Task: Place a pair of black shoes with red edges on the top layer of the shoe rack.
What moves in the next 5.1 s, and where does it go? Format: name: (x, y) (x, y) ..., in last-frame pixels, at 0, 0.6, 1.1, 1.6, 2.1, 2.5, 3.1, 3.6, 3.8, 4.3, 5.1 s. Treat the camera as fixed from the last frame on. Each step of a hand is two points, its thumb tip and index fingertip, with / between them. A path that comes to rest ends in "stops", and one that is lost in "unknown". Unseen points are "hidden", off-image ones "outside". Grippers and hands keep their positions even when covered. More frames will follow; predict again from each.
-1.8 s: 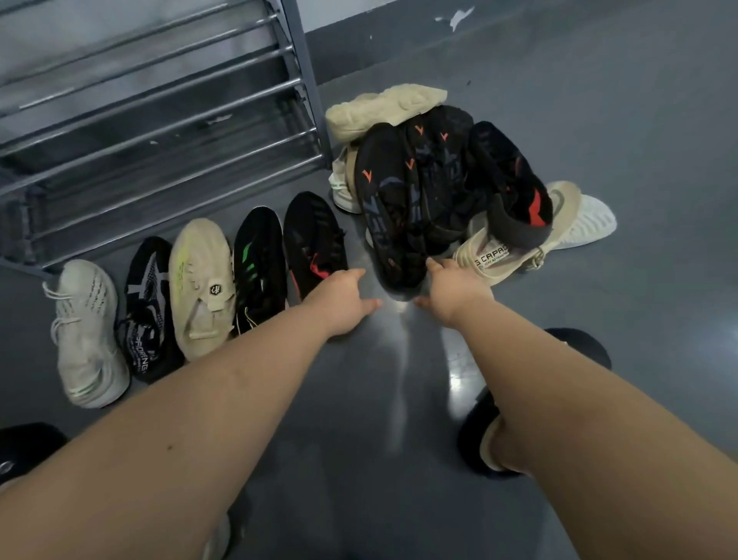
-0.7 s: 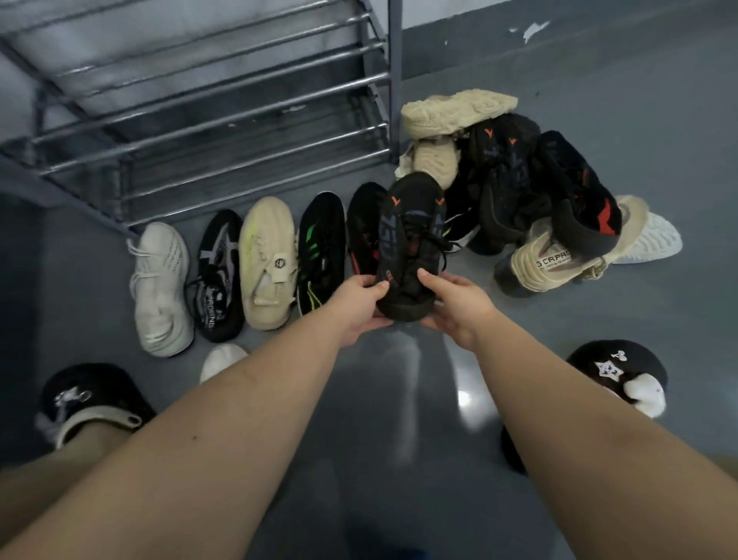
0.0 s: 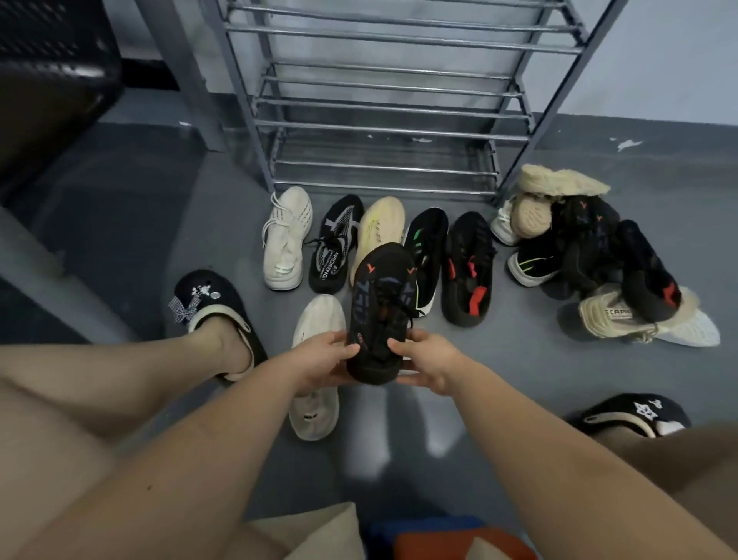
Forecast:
black shoe with orange marks: (382, 312) (382, 375) (377, 384) (359, 395) stops
black shoe with red edges: (647, 271) (647, 271) (647, 271) (647, 271) (647, 271) (647, 271) (647, 268) (630, 266) (617, 261) (530, 249) (516, 270)
left hand: (359, 348)/(367, 342) (363, 400)/(370, 408) (365, 404)/(360, 358) (422, 372)/(419, 331) (501, 352)/(504, 316) (573, 310)/(578, 276) (636, 285)/(613, 271) (615, 261)/(614, 267) (600, 269)/(590, 263) (507, 279)/(509, 268) (474, 303)/(449, 300)
right hand: (388, 344)/(385, 335) (395, 401)/(389, 398) (403, 409)/(415, 378) (455, 369)/(473, 335) (573, 340)/(587, 304) (640, 310)/(657, 285) (641, 300)/(665, 299) (643, 276)/(630, 285) (613, 286)/(604, 286) (520, 290)/(515, 278) (511, 311)/(511, 301)

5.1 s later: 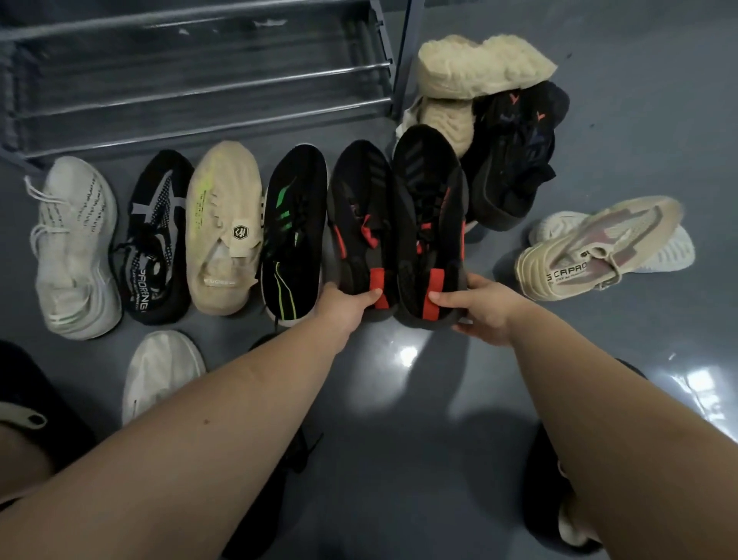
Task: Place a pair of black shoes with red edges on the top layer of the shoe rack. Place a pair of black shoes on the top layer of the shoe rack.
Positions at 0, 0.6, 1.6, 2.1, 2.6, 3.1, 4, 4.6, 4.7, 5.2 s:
black shoe with red edges: (362, 229) (309, 225) hidden hidden hidden hidden hidden hidden hidden hidden
black shoe with red edges: (429, 226) (416, 216) hidden hidden hidden hidden hidden hidden hidden hidden
left hand: (379, 287)/(351, 282) (314, 297)/(321, 287) unknown

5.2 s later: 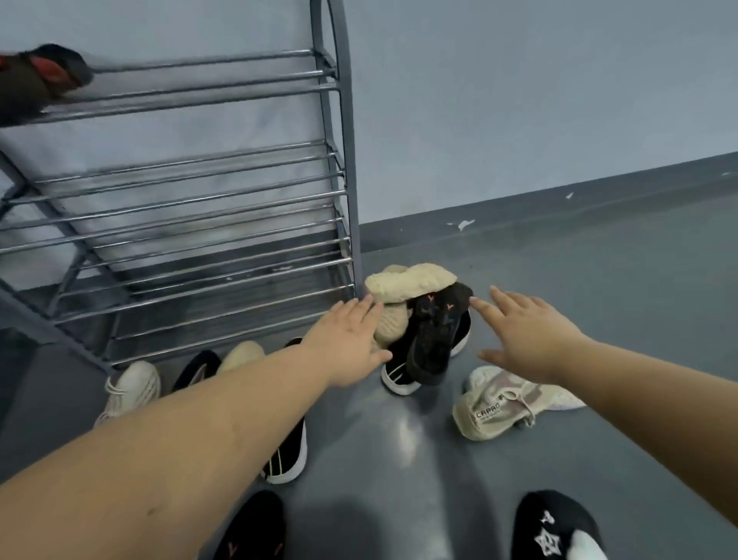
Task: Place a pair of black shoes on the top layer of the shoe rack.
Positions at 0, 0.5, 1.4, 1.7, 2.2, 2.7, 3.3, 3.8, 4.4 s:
beige lettered sneaker: (505, 404) (505, 404) (509, 407) (503, 372) (370, 334) (312, 488) (340, 535) (343, 544) outside
left hand: (393, 346)/(382, 294) (451, 395)/(451, 353) (485, 421)/(482, 411) (477, 412)/(473, 398) (335, 432)/(336, 385) outside/(263, 549) outside outside/(284, 554) (292, 558)/(291, 488)
right hand: (470, 345)/(469, 287) (492, 413)/(497, 371) (507, 409)/(537, 411) (486, 379)/(511, 378) (313, 399)/(335, 378) outside/(283, 530) outside outside/(340, 546) (328, 556)/(350, 473)

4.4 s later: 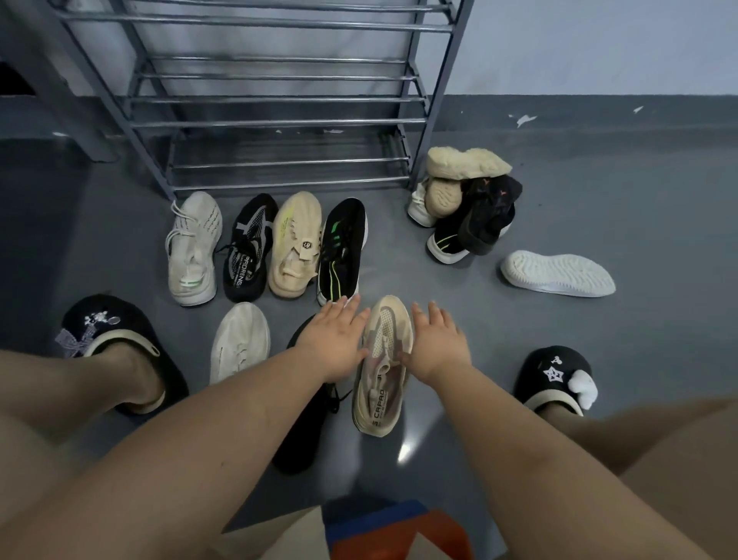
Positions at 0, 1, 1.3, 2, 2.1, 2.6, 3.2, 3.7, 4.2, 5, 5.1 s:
black shoe with orange marks: (309, 416) (309, 416) (309, 416) (309, 416) (309, 416) (309, 416) (309, 416) (309, 416) (311, 387) (329, 389) (331, 391)
black shoe with orange marks: (488, 216) (488, 216) (488, 216) (470, 212) (457, 215) (369, 222) (342, 288) (359, 325) (365, 375) (373, 375) (373, 375)
left hand: (370, 341)/(367, 298) (453, 232)/(446, 205) (468, 226)/(454, 211) (439, 229)/(448, 225) (422, 232)/(431, 226) (331, 265)/(340, 250) (315, 336)/(325, 325) (327, 382)/(339, 368) (284, 409)/(285, 405) (326, 417)/(311, 413) (328, 421)/(305, 410)
right hand: (397, 345)/(417, 294) (474, 239)/(506, 210) (478, 246)/(515, 229) (452, 236)/(474, 231) (436, 241)/(463, 235) (358, 261)/(391, 252) (345, 335)/(361, 315) (348, 351)/(354, 358) (359, 413)/(373, 408) (376, 414)/(385, 411) (376, 414)/(386, 411)

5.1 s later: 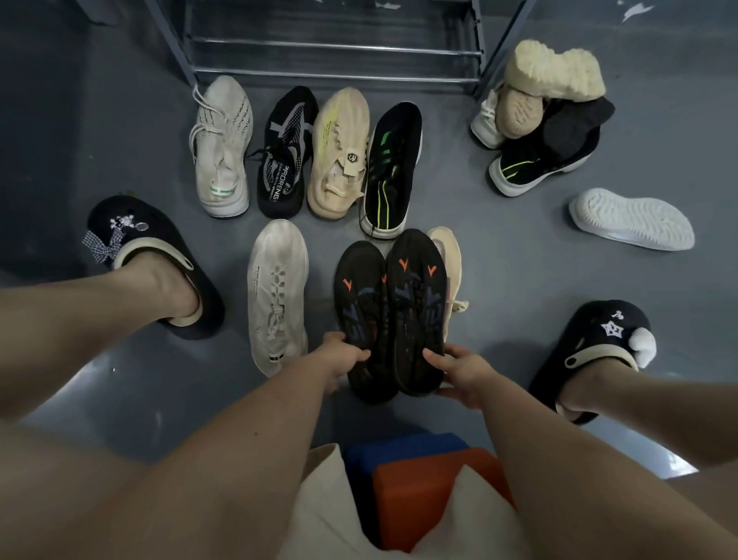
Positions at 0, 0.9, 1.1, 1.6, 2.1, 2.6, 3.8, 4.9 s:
black shoe with orange marks: (364, 320) (358, 305) (360, 297) (380, 281) (389, 123) outside outside outside
black shoe with orange marks: (416, 312) (421, 313) (424, 305) (450, 275) (499, 128) outside outside outside
left hand: (369, 354)/(343, 338) (361, 318)/(372, 325) (370, 319)/(379, 317) (383, 302)/(392, 296) (399, 150)/(406, 132) outside unknown
right hand: (421, 352)/(426, 348) (428, 338)/(425, 347) (432, 323)/(428, 335) (462, 295)/(456, 309) (522, 133)/(507, 162) outside outside outside

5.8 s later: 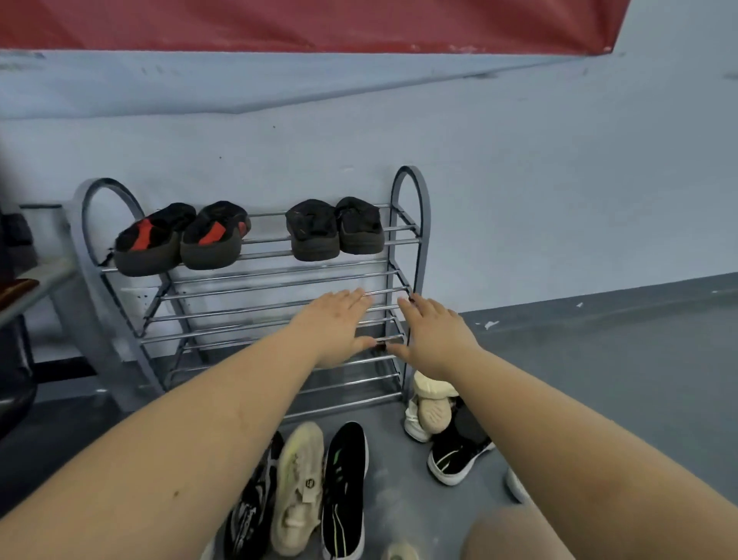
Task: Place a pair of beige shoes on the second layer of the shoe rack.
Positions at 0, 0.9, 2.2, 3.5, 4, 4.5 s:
beige lettered sneaker: (435, 384) (435, 384) (456, 381) (442, 430) (365, 463) outside
left hand: (377, 335)/(373, 288) (434, 399)/(424, 370) (435, 388)/(430, 368) (427, 453)/(431, 453) (352, 499)/(359, 495) outside
right hand: (385, 340)/(399, 289) (461, 406)/(468, 375) (442, 374)/(446, 374) (438, 446)/(444, 432) (361, 469)/(363, 474) outside

